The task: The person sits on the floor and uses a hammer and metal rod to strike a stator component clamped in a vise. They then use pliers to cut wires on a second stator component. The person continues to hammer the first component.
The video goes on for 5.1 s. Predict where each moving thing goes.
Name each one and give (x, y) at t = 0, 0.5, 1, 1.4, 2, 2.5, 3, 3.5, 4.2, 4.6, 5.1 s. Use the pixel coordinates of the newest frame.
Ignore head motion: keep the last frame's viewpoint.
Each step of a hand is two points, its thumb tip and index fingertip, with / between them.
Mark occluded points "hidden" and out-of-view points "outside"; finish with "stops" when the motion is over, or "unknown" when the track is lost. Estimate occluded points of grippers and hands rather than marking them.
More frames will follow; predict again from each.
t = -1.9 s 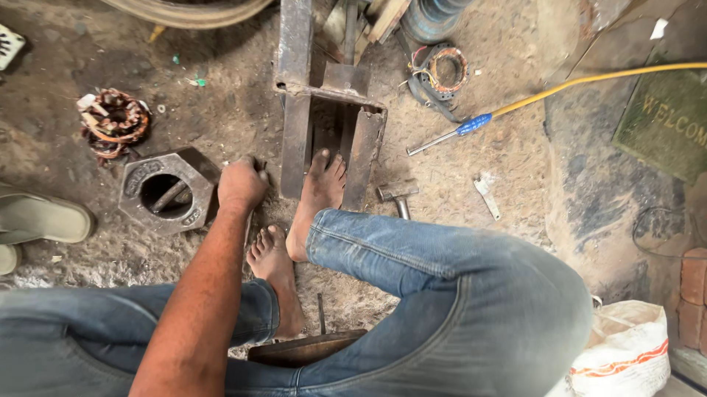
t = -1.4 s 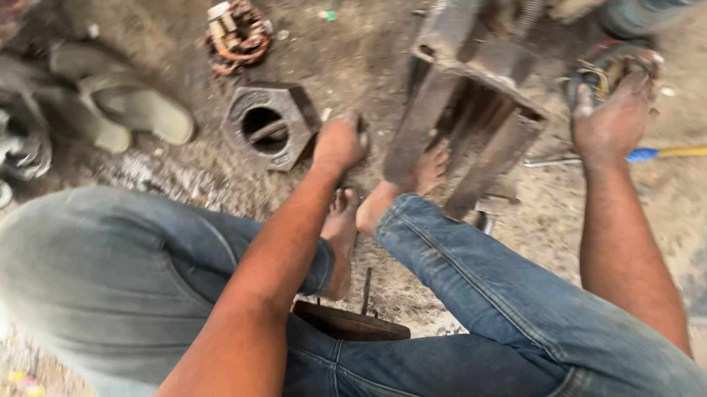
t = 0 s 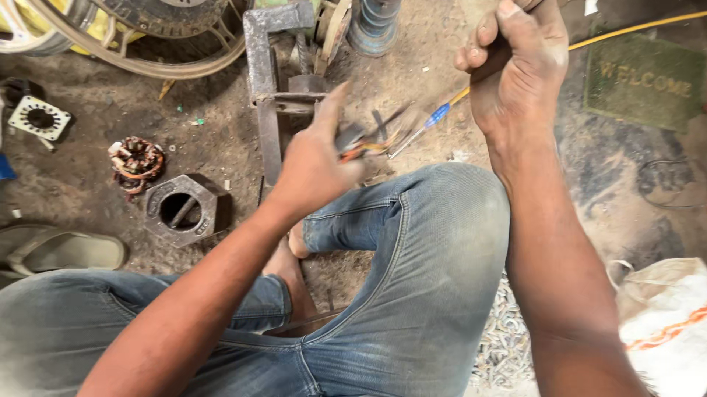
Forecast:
grey stator with copper windings: (353, 143) (237, 152) (129, 212) (165, 205) (215, 194) (257, 140) (260, 144) (276, 137) (285, 123) (266, 134) (265, 147)
red-handled pliers: hidden (417, 248) (417, 248) (400, 249) (467, 227) (571, 192) (299, 155) (281, 142) (287, 140) (275, 160) (250, 174)
curled black strip: (421, 80) (383, 132) stops
left hand: (361, 159)/(340, 85) (253, 175)/(245, 113) (153, 228)/(147, 187) (180, 218)/(176, 181) (188, 158)/(205, 145) (207, 93)/(228, 100) (220, 101)/(240, 93) (256, 112)/(251, 89) (284, 133)/(266, 91) (262, 127)/(255, 100) (239, 125)/(264, 102)
right hand: (498, 13)/(504, 16) (257, 167)/(256, 138) (429, 216)/(452, 185) (392, 247)/(406, 232) (419, 259)/(424, 253) (560, 200)/(564, 198) (328, 186)/(329, 179) (329, 183)/(330, 154) (334, 177)/(342, 146) (321, 209)/(326, 197) (326, 232)/(322, 237)

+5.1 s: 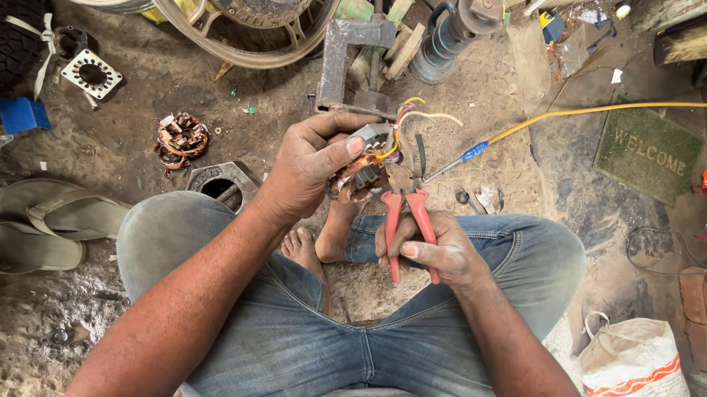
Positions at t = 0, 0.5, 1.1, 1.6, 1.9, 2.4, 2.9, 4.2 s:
grey stator with copper windings: (360, 163) (355, 159) (350, 146) (351, 161) (356, 163) (363, 146) (347, 151) (348, 171)
red-handled pliers: (405, 204) (402, 185) (388, 182) (392, 200) (399, 207) (404, 189) (392, 176) (381, 197)
left hand: (359, 144)/(374, 123) (336, 127)/(366, 118) (367, 148)/(358, 125) (359, 144)/(366, 128) (360, 141)/(377, 123) (352, 120)/(378, 101) (339, 137)/(355, 109) (359, 153)/(354, 129)
right hand: (409, 254)/(394, 256) (390, 228)/(381, 207) (380, 217)/(389, 195) (380, 263)/(374, 254) (382, 286)/(378, 276) (384, 267)/(382, 256) (388, 226)/(376, 199) (381, 210)/(398, 201)

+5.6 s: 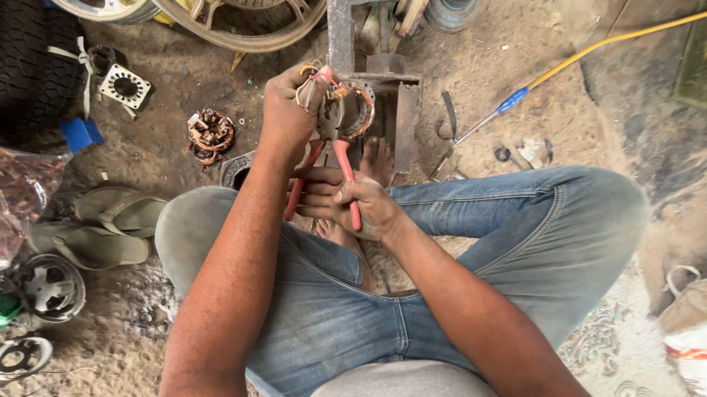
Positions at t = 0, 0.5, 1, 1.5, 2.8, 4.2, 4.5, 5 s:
grey stator with copper windings: (349, 109) (354, 110) (357, 111) (361, 115) (366, 117) (366, 123) (366, 123) (365, 118)
red-handled pliers: (328, 149) (337, 138) (336, 145) (338, 150) (342, 149) (351, 155) (347, 155) (343, 143)
left hand: (329, 72)/(334, 83) (332, 72)/(342, 87) (331, 84)/(337, 85) (333, 98)/(326, 100) (340, 115)/(335, 114) (344, 115)/(335, 117) (328, 123)/(328, 110) (339, 117)/(330, 120)
right hand: (339, 201)/(299, 175) (346, 186)/(308, 154) (326, 168)/(315, 163) (319, 171)/(321, 178) (337, 182)/(326, 154) (329, 178)/(333, 185) (329, 175)/(327, 186) (332, 173)/(323, 170)

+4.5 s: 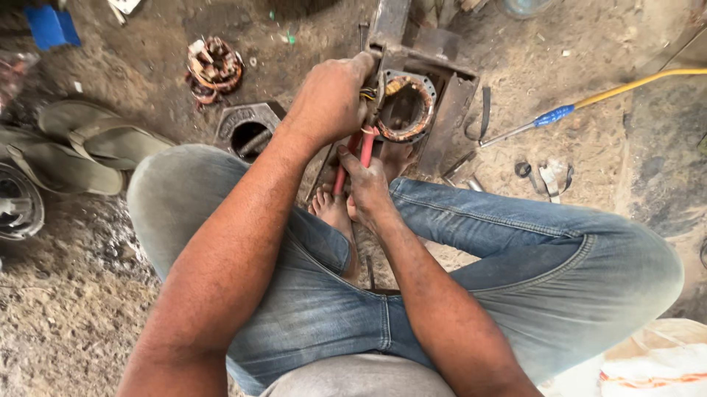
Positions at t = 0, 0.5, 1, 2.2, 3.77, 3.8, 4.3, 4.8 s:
grey stator with copper windings: (403, 107) (402, 100) (402, 101) (407, 93) (413, 87) (413, 87) (413, 87) (405, 99)
red-handled pliers: (367, 132) (369, 122) (369, 127) (374, 128) (374, 111) (374, 111) (384, 131) (364, 147)
left hand: (359, 95)/(362, 79) (373, 91)/(361, 91) (368, 96)/(358, 97) (387, 83)/(382, 86) outside (7, 125)/outside (422, 20)/(412, 14) (394, 82)/(397, 51)
right hand: (343, 151)/(337, 161) (348, 151)/(338, 144) (344, 150)/(347, 159) (362, 139)/(364, 142) (375, 113)/(370, 126) (375, 113)/(371, 126) (369, 132)/(374, 147) (349, 172)/(344, 170)

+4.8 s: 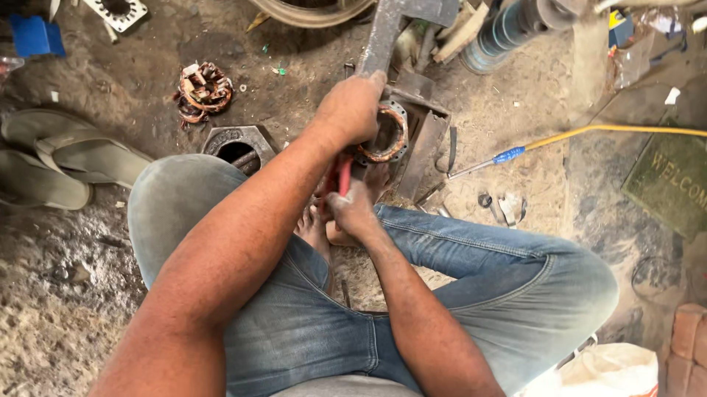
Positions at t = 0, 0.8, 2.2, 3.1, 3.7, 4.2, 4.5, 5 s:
grey stator with copper windings: (381, 131) (411, 124) (398, 152) (415, 131) (405, 144) (409, 132) stops
red-handled pliers: (342, 172) (359, 211) stops
left hand: (372, 117)/(375, 91) (402, 127)/(424, 94) (384, 183)/(401, 108) (394, 163)/(413, 87) (378, 175)/(396, 102) (396, 164)/(394, 98) (399, 127)/(386, 93) (323, 122)/(322, 119)
right hand: (326, 196)/(321, 194) (437, 166)/(439, 164) (411, 168)/(419, 168) (418, 162)/(435, 134) (414, 165)/(422, 150) (418, 164)/(428, 147) (390, 180)/(398, 178) (394, 213)/(399, 197)

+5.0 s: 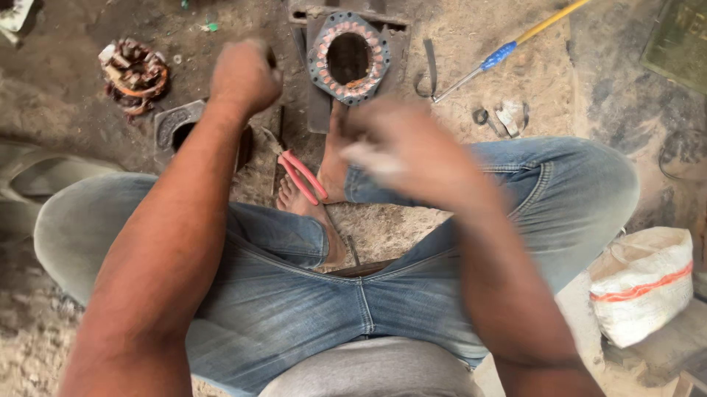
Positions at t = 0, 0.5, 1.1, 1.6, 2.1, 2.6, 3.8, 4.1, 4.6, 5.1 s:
metal-handled hammer: hidden (422, 129) (550, 122) outside (690, 91) (607, 60) (499, 60) (550, 48) (419, 98) (499, 49)
thin metal rod: (277, 149) (261, 102) (237, 33) outside outside outside outside outside outside outside
left hand: (270, 72)/(269, 69) (274, 110)/(274, 116) (249, 47)/(234, 42) outside (363, 22)/(356, 3) (366, 30)/(363, 14) (369, 18)/(363, 7) (375, 33)/(372, 23) (368, 35)/(369, 20) (379, 37)/(373, 24)
right hand: (353, 161)/(358, 141) (556, 147)/(561, 144) (537, 184)/(543, 183) (635, 158)/(638, 162) (602, 78)/(589, 98) (532, 72)/(536, 95) (486, 83)/(474, 83) (526, 84)/(520, 69) (431, 120)/(449, 103) (487, 70)/(480, 79)

